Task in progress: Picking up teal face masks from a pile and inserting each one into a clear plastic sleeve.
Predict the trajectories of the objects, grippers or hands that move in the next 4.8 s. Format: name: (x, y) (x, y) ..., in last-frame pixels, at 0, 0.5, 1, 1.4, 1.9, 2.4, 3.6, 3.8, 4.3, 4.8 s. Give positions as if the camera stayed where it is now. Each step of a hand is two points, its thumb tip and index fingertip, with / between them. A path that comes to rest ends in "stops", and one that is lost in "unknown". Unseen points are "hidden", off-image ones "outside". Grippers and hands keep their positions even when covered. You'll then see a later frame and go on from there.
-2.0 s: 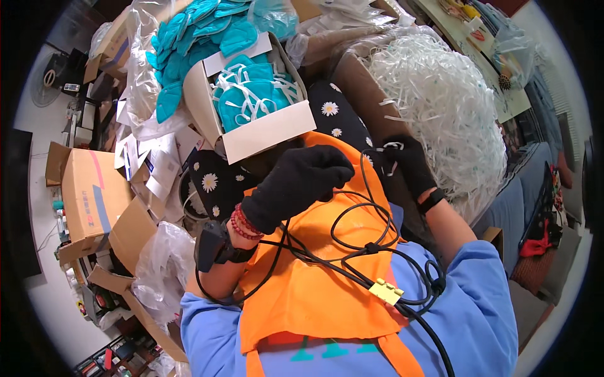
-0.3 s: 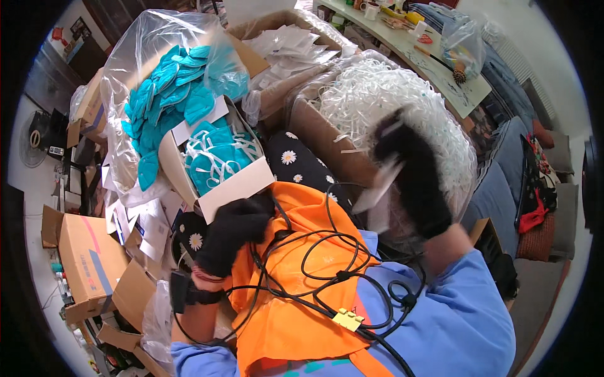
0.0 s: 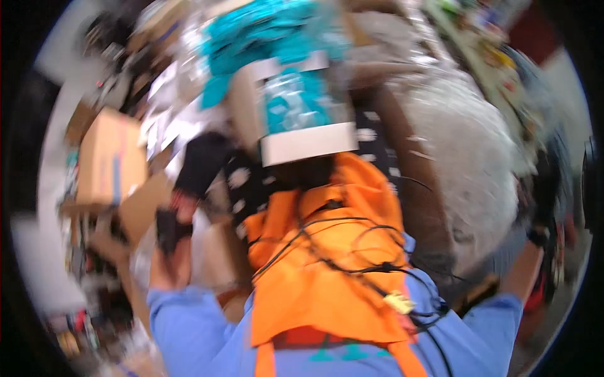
stack of teal face masks: (294, 102) (294, 102) (294, 102) (294, 102) (303, 105) (291, 99) (278, 63) (295, 62) (262, 67) (240, 54)
left hand: (232, 158)/(228, 156) (203, 173)/(198, 174) (212, 152)/(203, 154) (277, 100)/(269, 87) (289, 96)/(281, 80) (254, 82)/(248, 68) (243, 70)/(256, 60) (262, 73)/(277, 67) (259, 84)/(258, 71) (231, 69)/(241, 59)
right hand: (534, 159)/(537, 143) (527, 141)/(530, 129) (507, 133)/(508, 124) (403, 119)/(399, 112) (320, 107)/(320, 83) (329, 80)/(319, 74) (309, 98)/(315, 65) (310, 108)/(311, 81) (346, 97)/(338, 90) (333, 104)/(342, 74)

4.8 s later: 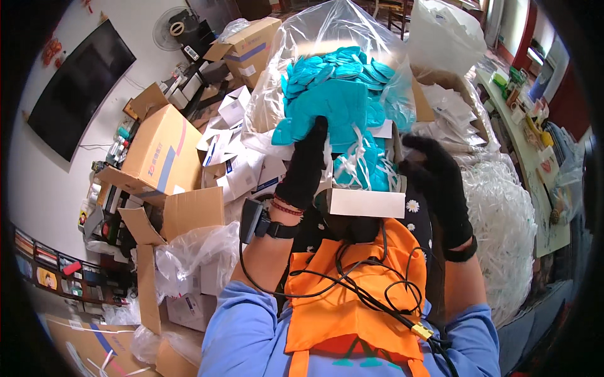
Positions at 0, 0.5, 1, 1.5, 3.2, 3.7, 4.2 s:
stack of teal face masks: (328, 110) (359, 138) (386, 175) (437, 188) (398, 185) hidden hidden
bunch of white elastic straps: hidden hidden (419, 194) (400, 262) (524, 183) (436, 202) (433, 197)
left hand: (322, 123)/(329, 115) (354, 149)/(360, 141) (392, 209)/(395, 199) (415, 195)/(427, 206) (391, 209)/(393, 187) (396, 102)/(411, 115) (417, 213)/(425, 207)
right hand: (396, 176)/(407, 151) (385, 168)/(378, 168) (434, 173)/(431, 163) (425, 192)/(414, 176) (532, 172)/(528, 169) (443, 195)/(433, 193) (457, 174)/(446, 169)

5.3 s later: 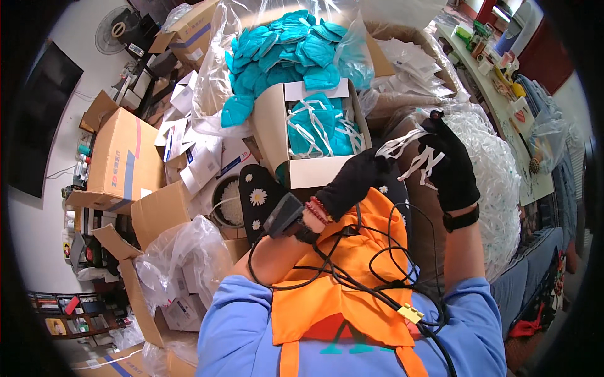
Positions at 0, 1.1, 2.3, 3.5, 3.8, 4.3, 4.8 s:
bunch of white elastic straps: (412, 153) (420, 160) (407, 164) (388, 241) (379, 268) (378, 268) (386, 181)
left hand: (389, 171)/(388, 168) (407, 197)/(406, 199) (390, 189)/(390, 179) (364, 288)/(363, 280) (351, 279)/(341, 275) (306, 268)/(303, 262) (330, 214)/(335, 213)
right hand: (434, 138)/(427, 120) (434, 135)/(431, 116) (448, 130)/(457, 120) (414, 319)/(397, 297) (429, 286)/(420, 279) (450, 225)/(434, 228) (407, 160)/(380, 159)

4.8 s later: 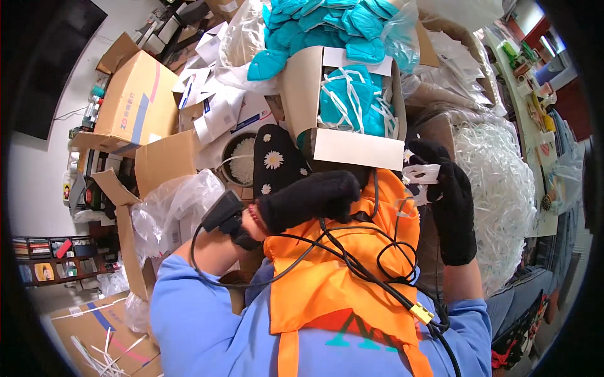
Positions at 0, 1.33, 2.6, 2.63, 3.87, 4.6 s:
bunch of white elastic straps: (420, 175) (395, 175) hidden hidden hidden hidden
stack of teal face masks: (349, 99) (349, 99) (349, 99) (349, 99) (378, 82) (338, 60)
left hand: (351, 195)/(356, 195) (398, 197)/(393, 189) (254, 132)/(252, 126) (254, 124)/(248, 124) (347, 79)/(350, 68) (322, 68)/(325, 51)
right hand: (448, 160)/(418, 150) (417, 175)/(406, 168) (538, 181)/(544, 175) (543, 182)/(549, 178) (434, 123)/(438, 121) (411, 137)/(408, 119)

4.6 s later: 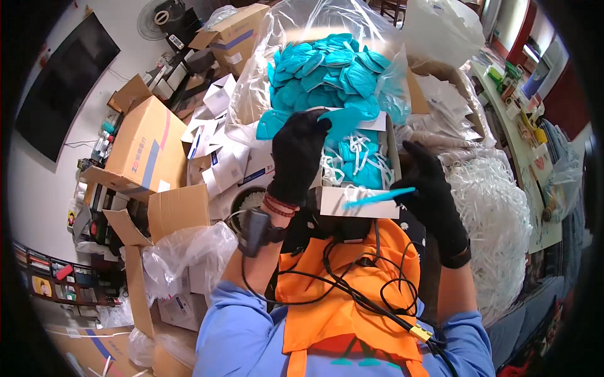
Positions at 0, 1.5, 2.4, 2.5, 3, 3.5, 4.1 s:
stack of teal face masks: (338, 125) (377, 188) (418, 171) (414, 161) (381, 163) (386, 193) (376, 178)
bunch of white elastic straps: hidden hidden hidden (385, 233) (384, 232) (417, 212) (418, 209)
left hand: (325, 133)/(326, 118) (392, 213)/(390, 200) (407, 192)/(425, 204) (394, 180)/(410, 183) (381, 167)/(382, 175) (392, 212)/(388, 187) (374, 213)/(384, 188)
right hand: (404, 188)/(400, 172) (416, 183)/(411, 181) (418, 189)/(410, 172) (431, 174)/(420, 159) (394, 201)/(389, 193) (419, 190)/(414, 183) (415, 189)/(410, 189)

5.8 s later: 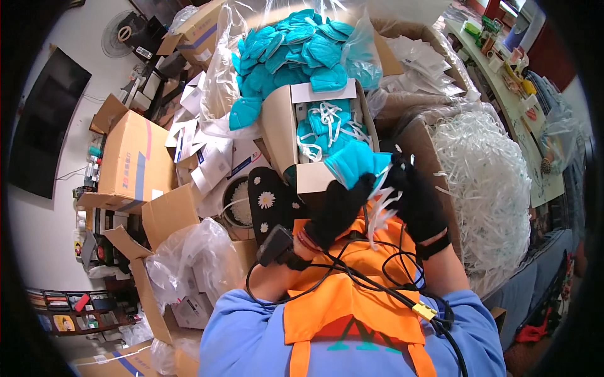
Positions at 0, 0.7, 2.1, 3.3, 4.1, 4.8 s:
stack of teal face masks: (358, 164) (363, 163) (367, 172) (378, 170) hidden hidden
bunch of white elastic straps: (382, 203) (414, 160) (414, 173) (504, 148) (396, 161) (403, 162)
left hand: (366, 193)/(365, 176) (372, 184)/(372, 177) (362, 179)/(356, 158) (362, 181)/(363, 174) (384, 135)/(401, 134) (387, 181)/(394, 187)
right hand: (396, 171)/(390, 163) (389, 164)/(389, 149) (400, 161)/(396, 167) (498, 149)/(500, 138) (408, 138)/(399, 136) (423, 137)/(416, 120)

